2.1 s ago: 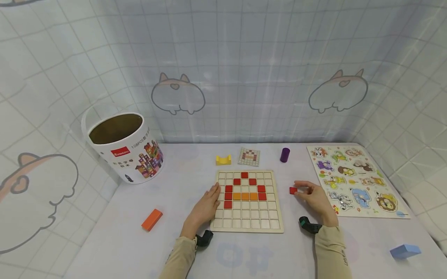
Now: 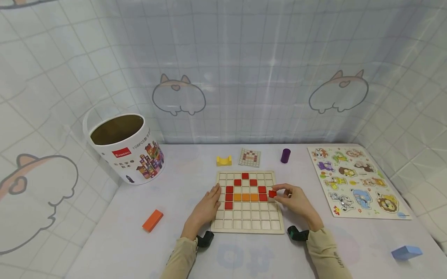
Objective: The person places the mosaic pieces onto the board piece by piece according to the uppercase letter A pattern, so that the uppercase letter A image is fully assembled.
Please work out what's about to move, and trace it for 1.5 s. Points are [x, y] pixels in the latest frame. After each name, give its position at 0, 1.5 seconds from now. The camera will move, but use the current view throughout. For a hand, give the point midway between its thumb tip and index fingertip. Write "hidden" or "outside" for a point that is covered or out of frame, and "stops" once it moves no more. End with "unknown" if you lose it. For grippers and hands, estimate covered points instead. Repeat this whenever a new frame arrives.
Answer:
red square mosaic tile: [272, 194] [263, 206]
right hand: [268, 195] [257, 207]

